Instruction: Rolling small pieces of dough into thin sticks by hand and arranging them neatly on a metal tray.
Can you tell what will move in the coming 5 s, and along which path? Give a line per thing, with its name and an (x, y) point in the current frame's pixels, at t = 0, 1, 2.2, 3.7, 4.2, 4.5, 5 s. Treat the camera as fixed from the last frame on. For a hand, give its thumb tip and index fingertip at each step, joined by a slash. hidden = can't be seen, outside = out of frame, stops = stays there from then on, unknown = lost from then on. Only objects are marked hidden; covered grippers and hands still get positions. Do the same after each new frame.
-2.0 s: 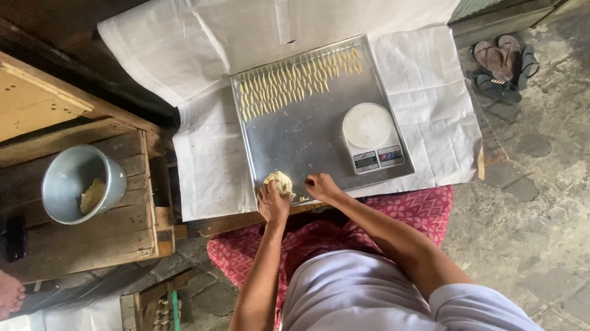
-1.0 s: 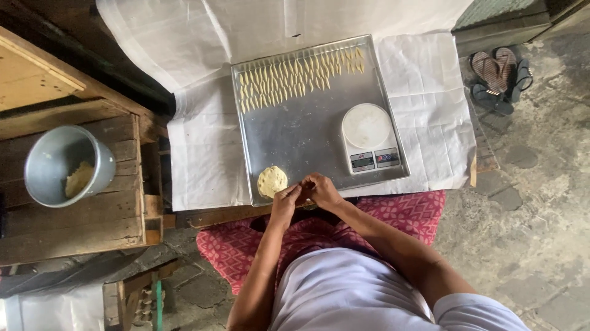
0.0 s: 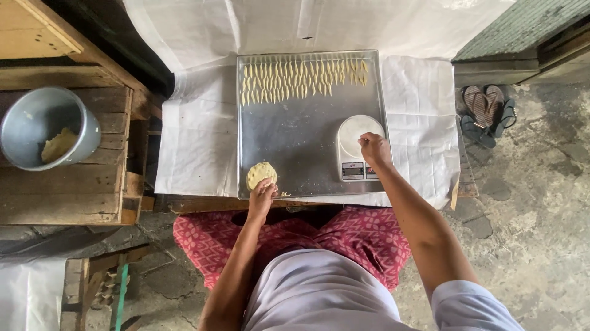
small piece of dough: (361, 142) (352, 135) (356, 139) (299, 185) stops
left hand: (274, 183)/(271, 179) (274, 186)/(272, 181) (275, 191)/(273, 184) (297, 184)/(299, 184) (298, 184)/(298, 186) (298, 184)/(300, 182) (296, 187)/(297, 177)
right hand: (359, 141)/(360, 139) (371, 168)/(375, 179) (352, 142)/(356, 131) (304, 185)/(300, 179) (305, 189)/(298, 186) stops

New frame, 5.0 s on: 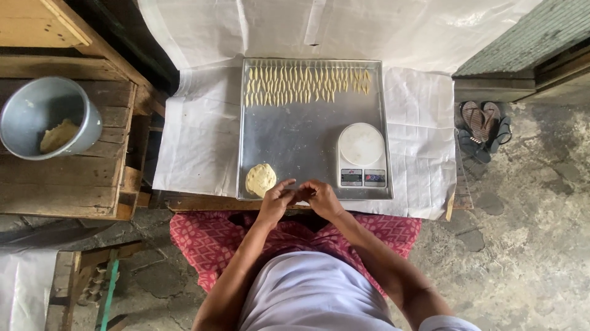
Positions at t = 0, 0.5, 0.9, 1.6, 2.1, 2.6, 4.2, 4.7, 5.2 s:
left hand: (293, 190)/(294, 181) (294, 188)/(297, 182) (307, 173)/(314, 163) (281, 162)/(290, 148) (306, 168)/(296, 141) (287, 160)/(291, 135) (285, 158)/(283, 133) (275, 153)/(271, 128) (272, 166)/(273, 133)
right hand: (298, 193)/(299, 188) (299, 187)/(301, 183) (314, 147)/(313, 140) (306, 161)/(306, 144) (311, 167)/(310, 143) (303, 186)/(298, 159) (299, 191)/(299, 157) (297, 196)/(297, 158) (299, 202)/(300, 162)

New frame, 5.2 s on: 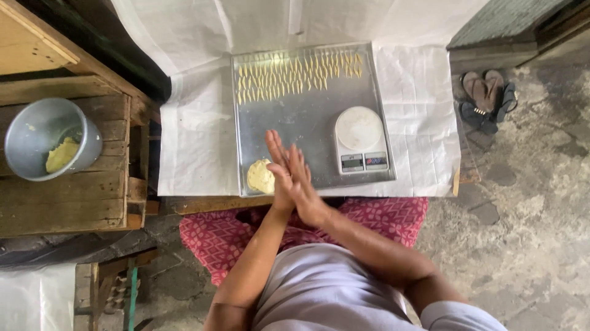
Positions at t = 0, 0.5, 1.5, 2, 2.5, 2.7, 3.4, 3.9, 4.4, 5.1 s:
large lump of yellow dough: (261, 176) (261, 176) (261, 176) (261, 176) (261, 176) (261, 176) (261, 176) (261, 176) (261, 176) (269, 164)
small piece of dough: hidden hidden hidden (281, 185) (280, 179) (279, 176) (276, 168) (283, 172) (333, 98) (328, 73)
left hand: (263, 165)/(262, 131) (258, 163)/(252, 125) (248, 158)/(283, 125) (238, 162)/(262, 128) (252, 164)/(264, 130) (250, 164)/(263, 131) (232, 159)/(265, 123) (235, 155)/(266, 131) (258, 160)/(254, 152) (275, 172)/(264, 162)
right hand: (294, 197)/(292, 157) (291, 196)/(285, 157) (293, 177)/(295, 135) (278, 214)/(288, 152) (273, 207)/(283, 141) (277, 206)/(284, 154) (279, 191)/(280, 149) (292, 174)/(283, 167) (333, 99)/(332, 94) (331, 76)/(332, 71)

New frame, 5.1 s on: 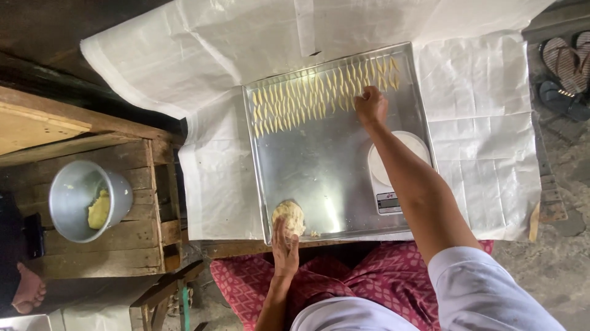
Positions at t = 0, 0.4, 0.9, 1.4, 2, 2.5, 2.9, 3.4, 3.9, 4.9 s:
small piece of dough: (356, 101) (356, 104) (356, 103) (370, 93) stops
small piece of dough: hidden hidden hidden hidden hidden hidden hidden hidden (304, 226) (322, 241)
left hand: (295, 236)/(284, 218) (297, 236)/(286, 217) (297, 237)/(287, 219) (292, 232)/(283, 219) (290, 236)/(290, 226) (291, 237)/(292, 227) (292, 233)/(293, 223) (290, 230)/(290, 222) (287, 228)/(286, 221) (318, 238)/(319, 234)
right hand: (360, 102)/(362, 94) (360, 104)/(361, 95) (363, 103)/(361, 95) (310, 207)/(308, 204) (298, 240)/(300, 225) (297, 231)/(300, 226) (297, 233)/(300, 225) (299, 232)/(297, 224) (302, 233)/(302, 228) (322, 248)/(319, 239)

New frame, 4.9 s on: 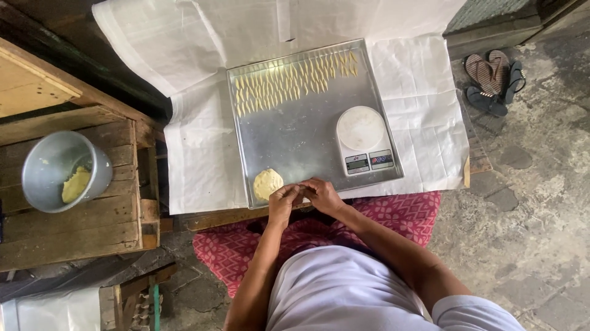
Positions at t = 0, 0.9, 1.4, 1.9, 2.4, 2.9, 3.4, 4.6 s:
small piece of dough: (301, 189) (311, 181) (359, 130) (355, 119) (355, 124) (356, 124) (298, 176) (296, 183)
left hand: (298, 187)/(299, 185) (284, 186)/(284, 180) (276, 184)/(275, 183) (267, 184)/(268, 180) (272, 185)/(272, 181) (270, 186)/(269, 182) (295, 175)/(301, 177) (297, 186)/(295, 173)
right hand: (302, 190)/(298, 183) (311, 180)/(308, 177) (353, 133)/(357, 128) (373, 121)/(374, 118) (355, 124)/(354, 122) (356, 123)/(356, 121) (301, 175)/(298, 170) (298, 182)/(296, 181)

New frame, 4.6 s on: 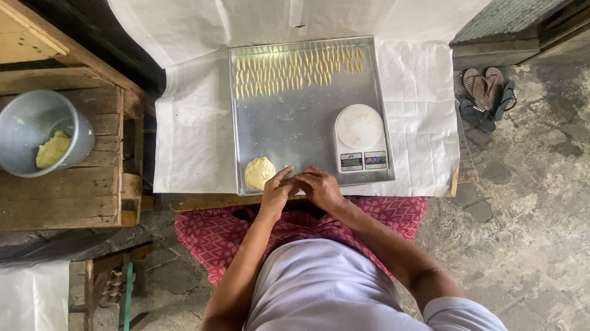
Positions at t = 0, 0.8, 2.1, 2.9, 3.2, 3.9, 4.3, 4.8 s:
left hand: (293, 184)/(292, 171) (294, 180)/(288, 165) (274, 151)/(266, 128) (271, 156)/(262, 130) (260, 160)/(256, 129) (255, 160)/(258, 133) (261, 157)/(259, 135) (261, 158)/(280, 132)
right hand: (297, 180)/(296, 179) (294, 175)/(303, 162) (289, 183)/(288, 153) (296, 189)/(290, 156) (291, 199)/(287, 160) (284, 203)/(284, 158) (282, 187)/(281, 151) (307, 161)/(298, 129)

